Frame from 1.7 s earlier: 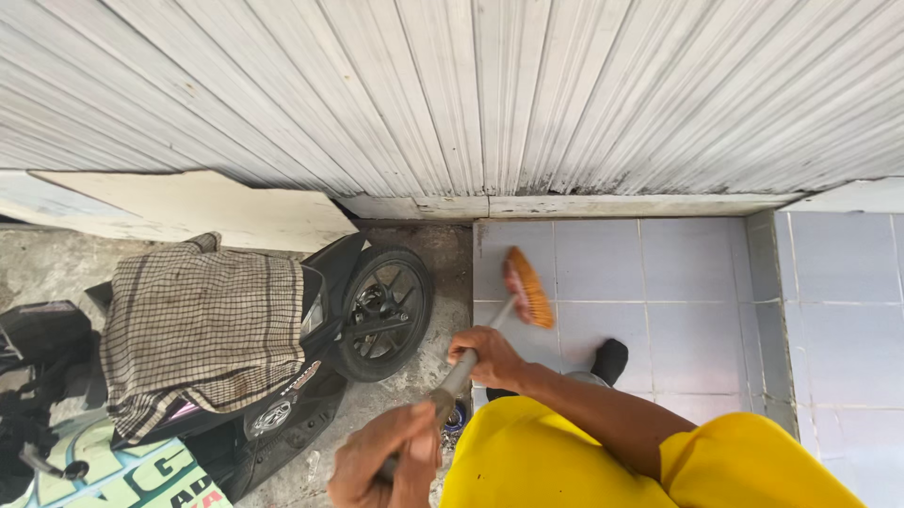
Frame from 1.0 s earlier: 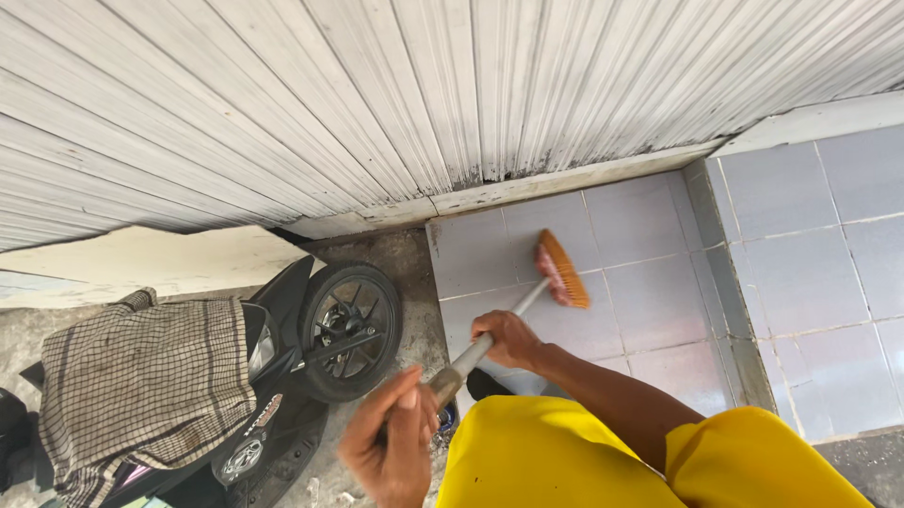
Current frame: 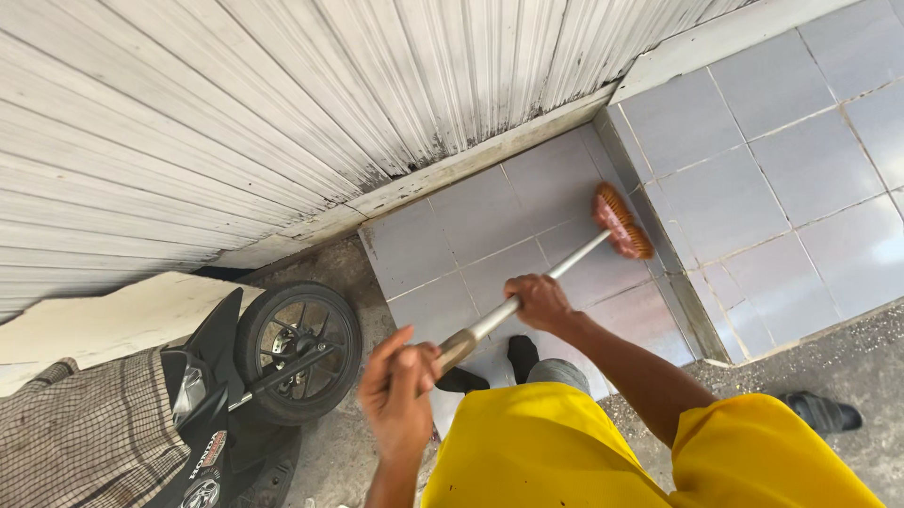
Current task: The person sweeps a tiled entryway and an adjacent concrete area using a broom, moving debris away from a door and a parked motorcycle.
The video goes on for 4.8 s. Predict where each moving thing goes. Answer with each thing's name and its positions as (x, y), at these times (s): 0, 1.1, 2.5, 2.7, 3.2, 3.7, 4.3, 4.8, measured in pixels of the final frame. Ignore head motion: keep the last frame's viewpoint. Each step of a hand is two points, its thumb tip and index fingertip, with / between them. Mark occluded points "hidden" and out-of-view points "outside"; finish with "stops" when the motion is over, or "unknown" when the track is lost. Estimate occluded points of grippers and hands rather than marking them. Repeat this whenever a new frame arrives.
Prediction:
broom with orange bristles and grey handle: (537, 286) (518, 321) outside outside outside (351, 474) (499, 370) (586, 300)
left hand: (410, 357)/(408, 333) (400, 459)/(412, 428) outside outside outside outside outside (510, 387)/(516, 362)
right hand: (514, 299)/(511, 302) (481, 349)/(483, 349) outside outside outside (349, 481)/(353, 477) (465, 378)/(461, 385) (545, 313)/(545, 309)

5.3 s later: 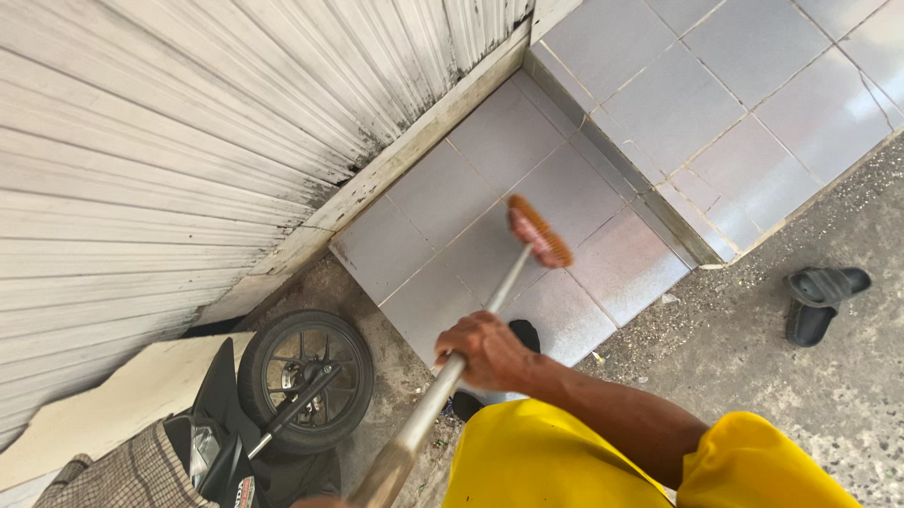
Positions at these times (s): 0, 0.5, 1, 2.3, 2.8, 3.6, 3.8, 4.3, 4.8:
broom with orange bristles and grey handle: (487, 313) (527, 299) (365, 463) (440, 360) (545, 225) (415, 274) (351, 357) (345, 447) outside
left hand: (349, 498)/(355, 466) (443, 417)/(453, 399) outside outside (463, 313)/(464, 291) (383, 418)/(379, 401) outside outside outside
right hand: (444, 356)/(445, 357) (502, 320)/(498, 324) (372, 484)/(376, 481) (435, 367)/(430, 370) (522, 250)/(520, 251) (429, 302)/(427, 297) (382, 373)/(380, 367) (373, 462)/(374, 454) outside

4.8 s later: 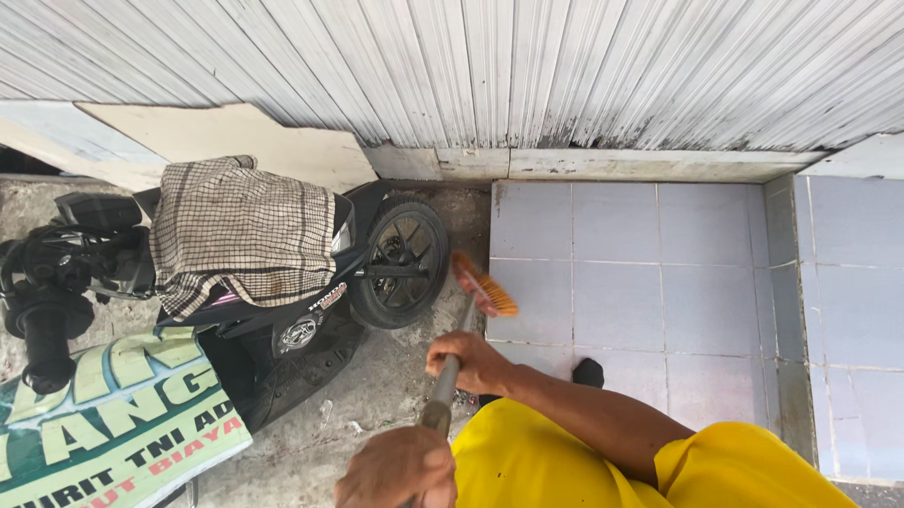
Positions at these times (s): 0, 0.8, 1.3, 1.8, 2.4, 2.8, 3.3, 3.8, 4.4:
broom with orange bristles and grey handle: (460, 332) (525, 318) (735, 238) (866, 309) (827, 312) (809, 288) (822, 434) outside (795, 379)
left hand: (437, 460)/(451, 436) (416, 428)/(433, 412) (760, 370)/(746, 314) (744, 303)/(772, 282) (742, 313)/(760, 304) (739, 286)/(751, 281) (745, 417)/(756, 415) outside (747, 396)/(748, 394)
right hand: (429, 366)/(435, 364) (475, 352)/(472, 344) (666, 282)/(692, 257) (848, 355)/(875, 339) outside outside outside outside outside

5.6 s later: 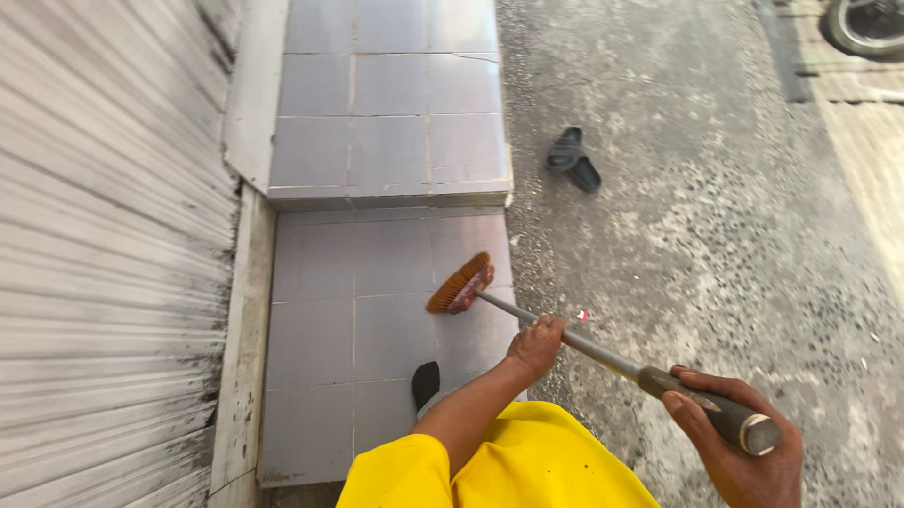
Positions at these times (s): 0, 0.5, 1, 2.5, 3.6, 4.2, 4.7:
broom with orange bristles and grey handle: (548, 326) (573, 329) (389, 313) (572, 282) (418, 238) (576, 256) (476, 289)
left hand: (553, 334)/(555, 327) (601, 351)/(600, 338) (410, 320)/(407, 313) (585, 301)/(587, 294) (430, 259)/(432, 247) (580, 282)/(586, 279) (495, 308)/(490, 300)
right hand: (673, 398)/(682, 381) (785, 416)/(802, 406) (510, 341)/(509, 316) (746, 357)/(759, 354) (490, 270)/(500, 254) (679, 335)/(689, 330) (639, 351)/(645, 334)

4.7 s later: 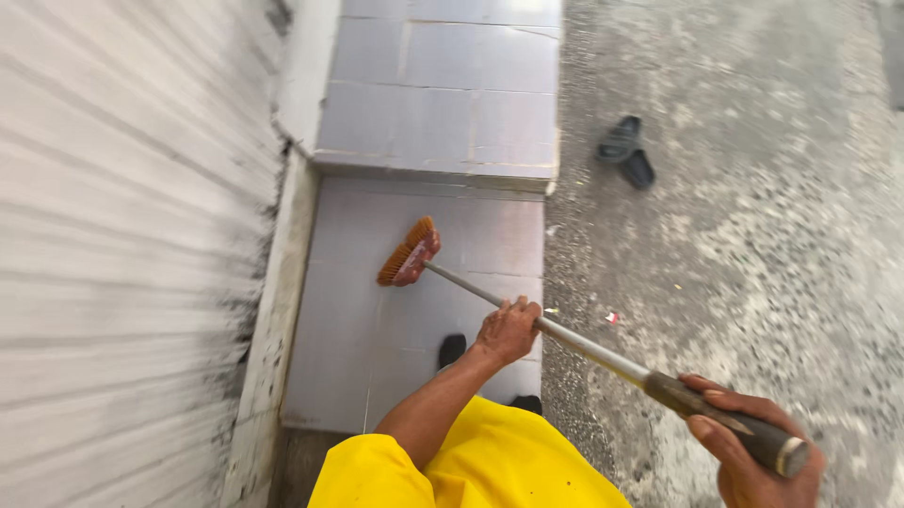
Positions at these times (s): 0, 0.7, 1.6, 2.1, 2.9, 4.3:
broom with orange bristles and grey handle: (523, 315) (427, 335) (619, 391) (391, 429) (569, 396) (424, 476)
left hand: (537, 329)/(532, 320) (436, 336)/(438, 322) (631, 403)/(631, 393) (405, 417)/(408, 408) (573, 393)/(577, 385) (441, 462)/(440, 450)
right hand: (699, 419)/(708, 402) (523, 407)/(530, 385) outside (525, 493)/(527, 468) outside/(736, 505) outside

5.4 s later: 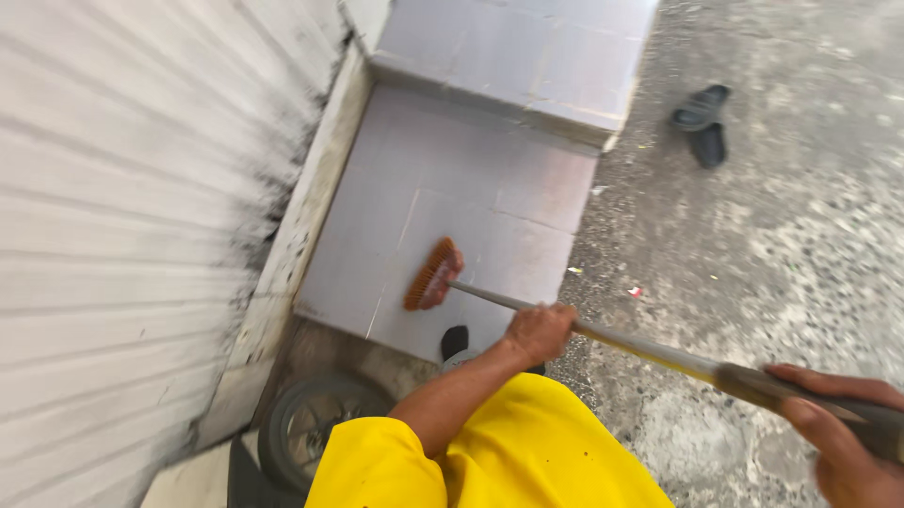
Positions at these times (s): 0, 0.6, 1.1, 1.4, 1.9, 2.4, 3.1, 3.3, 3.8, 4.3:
broom with orange bristles and grey handle: (551, 317) (457, 330) (643, 301) (632, 227) (469, 135) (597, 145) (634, 130) (541, 91) (457, 63) (611, 77)
left hand: (570, 330)/(567, 325) (474, 334)/(471, 323) (658, 312)/(657, 309) (643, 244)/(647, 243) (465, 162)/(471, 150) (588, 173)/(593, 171) (638, 164)/(643, 160) (551, 122)/(551, 121) (461, 104)/(467, 90) (605, 122)/(609, 115)
right hand: (797, 401)/(809, 399) (583, 374)/(589, 347) (902, 419)/outside (893, 339)/outside (583, 163)/(594, 145) (749, 198)/(766, 186) (836, 207)/(870, 206) (714, 133)/(735, 105) (543, 84)/(559, 61) (753, 110)/(770, 105)

